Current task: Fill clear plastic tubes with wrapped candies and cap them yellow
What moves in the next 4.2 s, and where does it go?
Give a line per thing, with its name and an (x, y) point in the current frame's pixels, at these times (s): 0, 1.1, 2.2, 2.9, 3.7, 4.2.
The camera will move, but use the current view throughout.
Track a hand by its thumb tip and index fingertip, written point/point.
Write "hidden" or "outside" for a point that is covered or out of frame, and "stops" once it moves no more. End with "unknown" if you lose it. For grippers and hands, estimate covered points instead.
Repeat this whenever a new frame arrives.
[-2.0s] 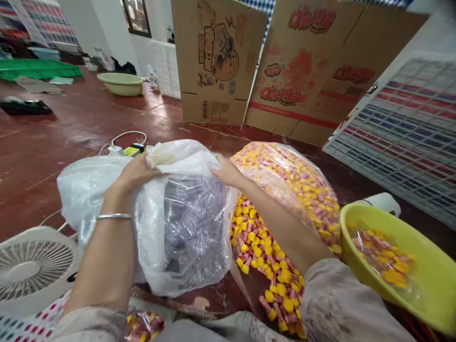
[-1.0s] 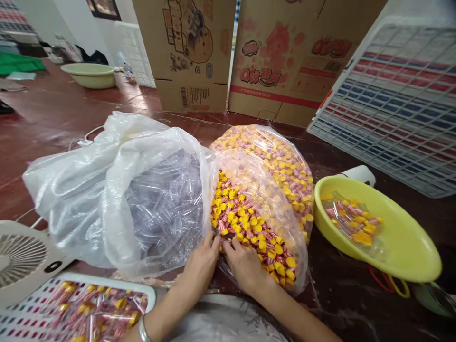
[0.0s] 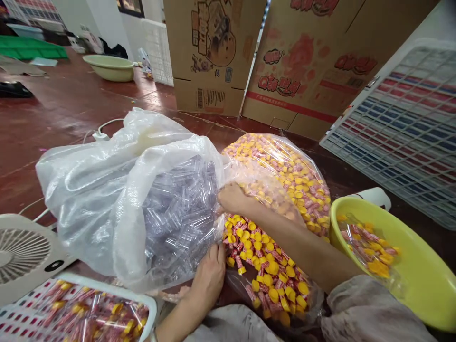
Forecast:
yellow cap with pink candy: hidden hidden (220, 269) (198, 285) hidden hidden
left hand: (212, 262)/(223, 247) (217, 290)/(223, 277) (212, 256)/(217, 254) (228, 289)/(227, 279) unknown
right hand: (220, 212)/(225, 202) (245, 262)/(241, 265) (233, 258)/(230, 258) (241, 284)/(258, 290) (260, 271)/(264, 277) (250, 280)/(244, 277)

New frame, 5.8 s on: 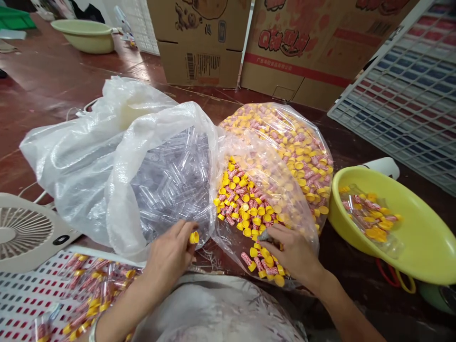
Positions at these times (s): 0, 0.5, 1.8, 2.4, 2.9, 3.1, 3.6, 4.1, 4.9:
yellow cap with pink candy: (194, 237) (184, 236) (193, 268) (114, 289) hidden hidden hidden hidden hidden
clear plastic tube: (191, 243) (180, 241) (192, 274) hidden hidden hidden hidden hidden hidden
yellow cap with pink candy: hidden hidden hidden hidden (230, 252) (217, 263) (213, 277) (183, 242) (204, 267)
left hand: (190, 244)/(198, 235) (200, 233)/(195, 233) (223, 273)/(221, 264) (132, 280)/(135, 277) (180, 250)/(184, 246) (204, 275)/(212, 263) (207, 281)/(214, 279) (184, 240)/(183, 231) (217, 268)/(220, 262)
right hand: (259, 244)/(262, 250) (257, 261)/(251, 263) (223, 269)/(233, 269) (250, 232)/(248, 234) (235, 245)/(244, 252) (221, 258)/(226, 258) (221, 269)/(229, 267) (257, 231)/(251, 232) (230, 261)/(233, 255)

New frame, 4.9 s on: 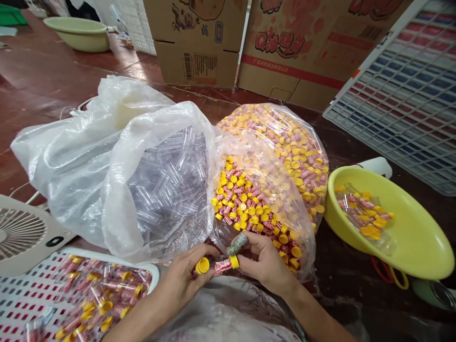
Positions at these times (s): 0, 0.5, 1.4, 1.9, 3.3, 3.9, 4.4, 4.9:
yellow cap with pink candy: hidden hidden hidden (234, 244) (210, 220) (188, 247) (173, 278) hidden
yellow cap with pink candy: hidden hidden hidden hidden hidden (228, 246) (198, 274) hidden
clear plastic tube: hidden hidden hidden hidden hidden (210, 248) (190, 275) hidden
left hand: (216, 267)/(219, 261) (216, 269)/(219, 259) (157, 269)/(160, 270) (202, 243)/(202, 239) (199, 221)/(207, 215) (211, 248)/(208, 247) (193, 280)/(196, 271) (152, 267)/(151, 268)
right hand: (228, 260)/(232, 253) (227, 259)/(230, 253) (247, 226)/(247, 227) (237, 240)/(243, 245) (252, 225)/(245, 225) (231, 241)/(233, 243) (219, 260)/(229, 262) (253, 229)/(250, 229)

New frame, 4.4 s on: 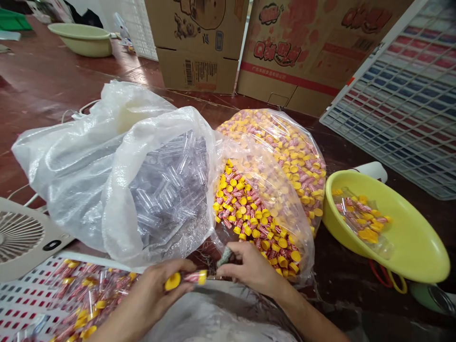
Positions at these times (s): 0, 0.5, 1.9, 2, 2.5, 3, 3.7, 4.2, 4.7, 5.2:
yellow cap with pink candy: hidden hidden (218, 270) (197, 249) (196, 210) (203, 253) (144, 288) hidden hidden hidden
clear plastic tube: hidden hidden (210, 272) (193, 255) (195, 256) (198, 257) hidden hidden hidden hidden
yellow cap with pink candy: hidden hidden hidden hidden (244, 225) (231, 251) (169, 285) hidden hidden hidden
clear plastic tube: hidden hidden hidden hidden (206, 206) (220, 251) (161, 285) hidden hidden hidden
yellow cap with pink candy: hidden hidden hidden hidden hidden hidden hidden hidden (231, 236) (218, 260)
left hand: (193, 283)/(196, 274) (151, 271)/(150, 272) (217, 275)/(219, 274) (199, 254)/(201, 252) (197, 210)/(201, 205) (220, 257)/(223, 249) (161, 289)/(167, 279) (158, 263)/(162, 261) (204, 229)/(208, 223) (219, 264)/(222, 263)
right hand: (219, 263)/(229, 265) (253, 232)/(249, 232) (221, 258)/(234, 260) (240, 230)/(243, 233) (250, 224)/(253, 231) (232, 249)/(243, 251) (228, 244)/(233, 246) (239, 218)/(233, 220) (238, 232)/(240, 236) (218, 256)/(227, 258)

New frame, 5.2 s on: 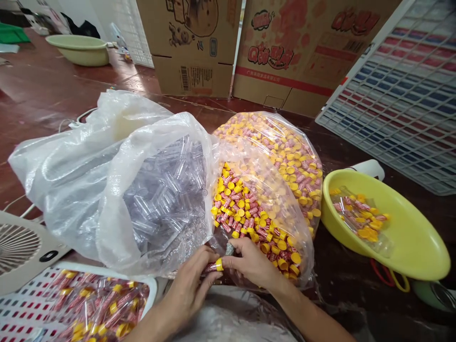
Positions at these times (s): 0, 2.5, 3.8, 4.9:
yellow cap with pink candy: hidden hidden (231, 242) (281, 222)
left hand: (217, 270)/(221, 269) (131, 299)/(135, 298) (234, 243)/(237, 243) (222, 248)/(222, 231)
right hand: (216, 262)/(226, 264) (235, 238)/(232, 239) (249, 238)/(247, 237) (293, 221)/(292, 216)

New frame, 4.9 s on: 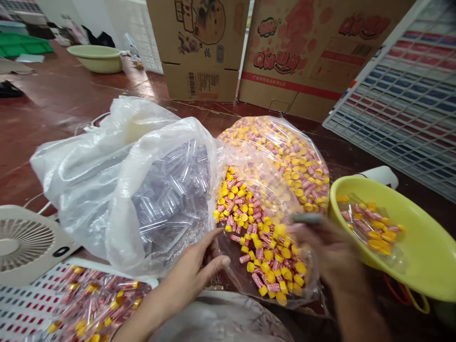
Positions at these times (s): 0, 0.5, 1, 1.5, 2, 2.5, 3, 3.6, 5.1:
clear plastic tube: hidden hidden (202, 266) (220, 282) (217, 303) (169, 257) (186, 276) (187, 266) hidden
yellow cap with pink candy: hidden hidden hidden (233, 283) (225, 305) (174, 258) (192, 279) (184, 256) hidden
left hand: (224, 252)/(224, 235) (180, 224)/(183, 224) (207, 267)/(211, 257) (231, 291)/(236, 279) (223, 317)/(229, 301) (162, 243)/(172, 246) (212, 273)/(219, 265) (211, 262)/(212, 259) (128, 290)/(132, 291)

